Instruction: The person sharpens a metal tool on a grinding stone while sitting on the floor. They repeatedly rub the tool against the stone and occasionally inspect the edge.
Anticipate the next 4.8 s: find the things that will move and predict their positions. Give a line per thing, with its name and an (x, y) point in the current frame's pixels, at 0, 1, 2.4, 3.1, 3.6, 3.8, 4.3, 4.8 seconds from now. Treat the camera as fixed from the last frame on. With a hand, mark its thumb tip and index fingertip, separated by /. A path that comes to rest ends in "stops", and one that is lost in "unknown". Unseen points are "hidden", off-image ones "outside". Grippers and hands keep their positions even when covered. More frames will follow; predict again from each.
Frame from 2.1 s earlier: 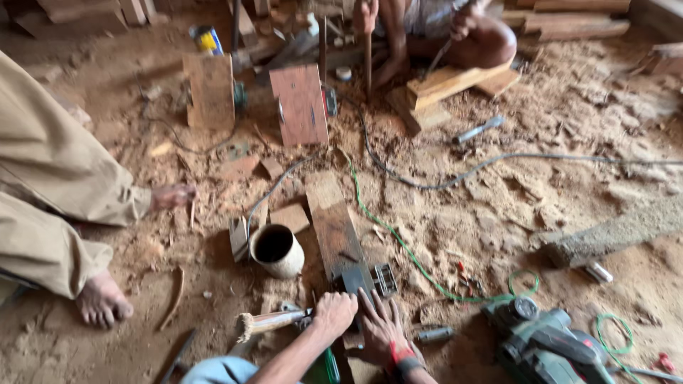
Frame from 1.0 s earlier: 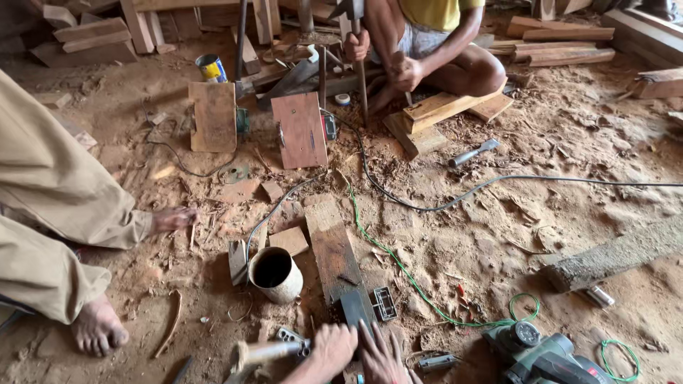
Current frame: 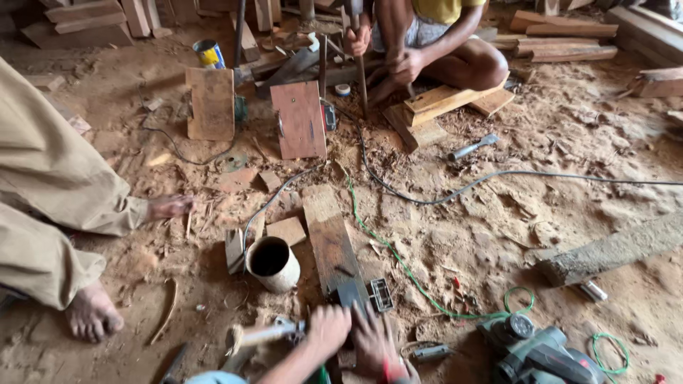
wooden-handled chisel: (292, 329) (300, 321) (301, 335) (301, 334) (294, 331) (291, 328) (291, 320) (295, 315)
left hand: (341, 320)/(338, 317) (345, 313)/(342, 312) (349, 324)/(347, 319) (347, 319)/(345, 318) (343, 320)/(343, 315) (340, 312)/(337, 305) (341, 306)/(341, 303) (344, 303)/(339, 304)
right hand: (352, 348)/(346, 316) (357, 332)/(355, 313) (354, 363)/(360, 320) (359, 362)/(361, 311) (347, 371)/(358, 314) (342, 355)/(353, 303) (344, 354)/(354, 304) (343, 345)/(355, 299)

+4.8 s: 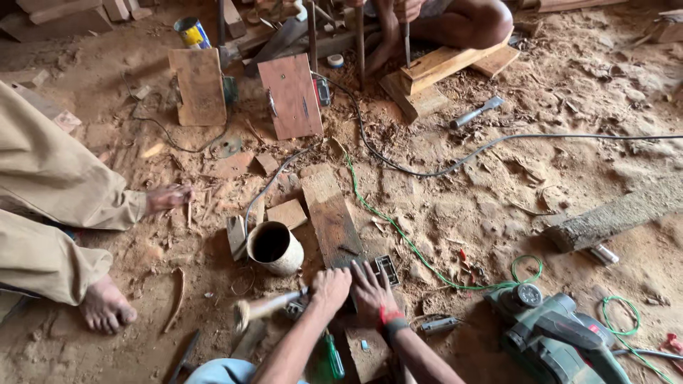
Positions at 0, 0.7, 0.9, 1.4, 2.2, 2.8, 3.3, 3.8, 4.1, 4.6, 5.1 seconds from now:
wooden-handled chisel: (296, 295) (293, 320) (291, 306) (291, 303) (294, 326) (323, 300) (337, 372) (339, 371) (340, 356) (296, 346) (290, 343)
left hand: (344, 281)/(340, 281) (344, 306)/(343, 300) (341, 293)/(339, 288) (342, 285)/(338, 287) (345, 308)/(343, 307) (341, 266)/(347, 280) (355, 322)/(367, 342) (365, 339)/(378, 351) (375, 333)/(390, 336) (357, 321)/(369, 298) (363, 319)/(367, 300)
right hand: (343, 322)/(353, 277) (363, 336)/(357, 300) (347, 332)/(349, 286) (348, 323)/(352, 281) (352, 350)/(359, 298) (367, 269)/(369, 243) (373, 333)/(365, 321) (380, 345)/(377, 332) (389, 332)/(388, 307) (401, 320)/(397, 299) (406, 303)/(396, 284)

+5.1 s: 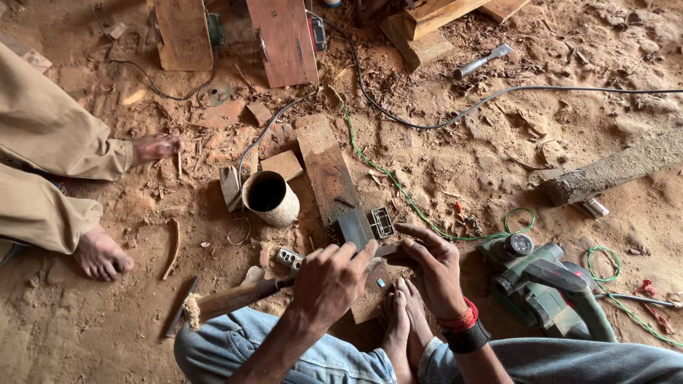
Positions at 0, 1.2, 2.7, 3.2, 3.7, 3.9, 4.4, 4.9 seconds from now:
wooden-handled chisel: (297, 279) (287, 258) (286, 261) (292, 262) (293, 251) (293, 242) (292, 255) (290, 257)
left hand: (367, 257)/(370, 240) (337, 220)/(345, 218) (339, 246)/(337, 245) (340, 247)/(339, 242) (341, 241)/(337, 239) (340, 227)/(336, 232) (340, 241)/(337, 243) (341, 244)/(337, 246)
right hand: (408, 242)/(399, 226) (346, 264)/(365, 225) (354, 267)/(349, 254) (345, 282)/(352, 248) (343, 283)/(351, 241) (342, 269)/(349, 230) (342, 283)/(350, 244) (343, 289)/(349, 245)

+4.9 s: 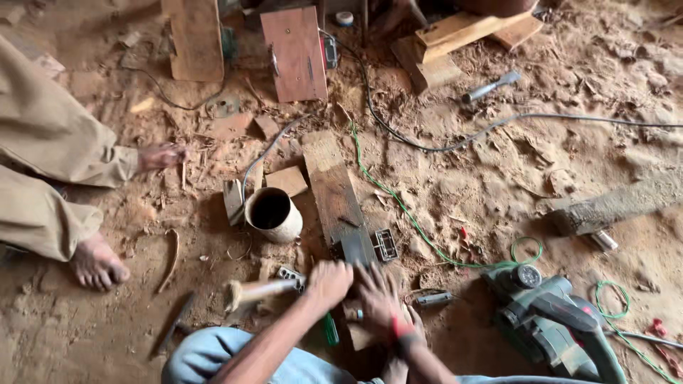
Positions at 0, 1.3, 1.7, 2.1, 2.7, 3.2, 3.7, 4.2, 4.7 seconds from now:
wooden-handled chisel: (290, 285) (288, 264) (289, 271) (289, 291) (292, 258) (291, 263) (296, 263) (293, 296) (291, 294)
left hand: (343, 273)/(340, 274) (335, 251)/(332, 253) (338, 258)/(334, 260) (338, 277)/(338, 271) (337, 249)/(334, 252) (339, 251)/(334, 256) (341, 255)/(337, 259) (340, 281)/(338, 278) (345, 288)/(344, 285)
right hand: (345, 323)/(352, 275) (340, 294)/(343, 258) (336, 299)/(343, 256) (338, 320)/(349, 273) (337, 291)/(347, 249) (340, 293)/(352, 258) (342, 293)/(351, 259) (342, 320)/(353, 274) (347, 334)/(355, 287)

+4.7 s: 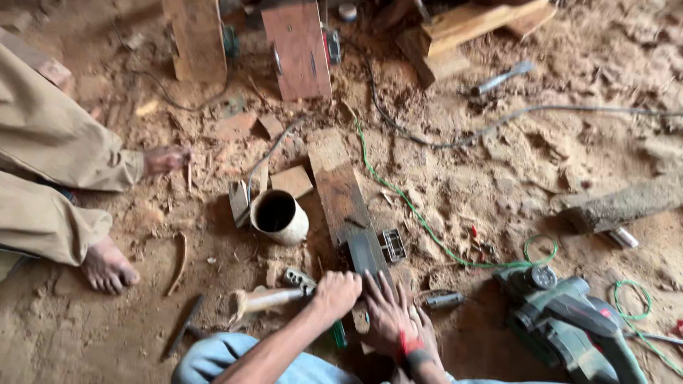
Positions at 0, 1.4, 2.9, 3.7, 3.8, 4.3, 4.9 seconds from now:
wooden-handled chisel: (297, 294) (302, 305) (308, 277) (308, 352) (310, 352) (312, 337) (315, 321)
dark grey rectangular sharpening stone: (369, 261) (369, 261) (366, 275) (355, 287) (363, 289) (361, 286) (361, 300)
left hand: (351, 287)/(350, 284) (350, 291)/(346, 293) (337, 245)/(343, 251) (318, 297)/(329, 306) (325, 296)/(340, 299) (325, 283)/(341, 288) (328, 270)/(338, 267)
right hand: (353, 334)/(361, 287) (367, 320)/(360, 287) (356, 282)/(383, 239) (364, 291)/(364, 275) (368, 290)/(367, 282) (360, 321)/(382, 284) (364, 190)/(404, 127)

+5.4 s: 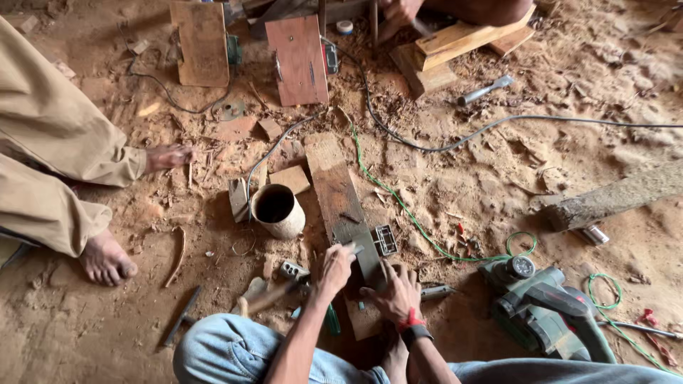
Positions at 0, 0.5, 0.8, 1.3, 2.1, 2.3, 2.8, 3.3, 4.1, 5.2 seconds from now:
wooden-handled chisel: (299, 279) (303, 255) (306, 253) (310, 249) (313, 251) (316, 254) (318, 269) (319, 280) (318, 266) (320, 279)
dark grey rectangular sharpening stone: (368, 259) (380, 254) (389, 239) stops
left hand: (353, 252)/(354, 246) (354, 247)/(348, 259) (357, 247)/(351, 254) (360, 243)/(352, 247) (365, 233)/(359, 239) (365, 243)/(360, 252) (367, 261)/(361, 266) (366, 272)/(363, 278) (368, 254)/(367, 253) (371, 270)/(370, 270)
right hand: (365, 292)/(388, 260) (363, 285)/(385, 248) (354, 286)/(364, 251) (360, 287)/(361, 245) (359, 283)/(364, 239) (371, 286)/(369, 245) (374, 296)/(374, 259) (380, 296)/(375, 269) (365, 299)/(373, 256) (366, 310)/(375, 261)

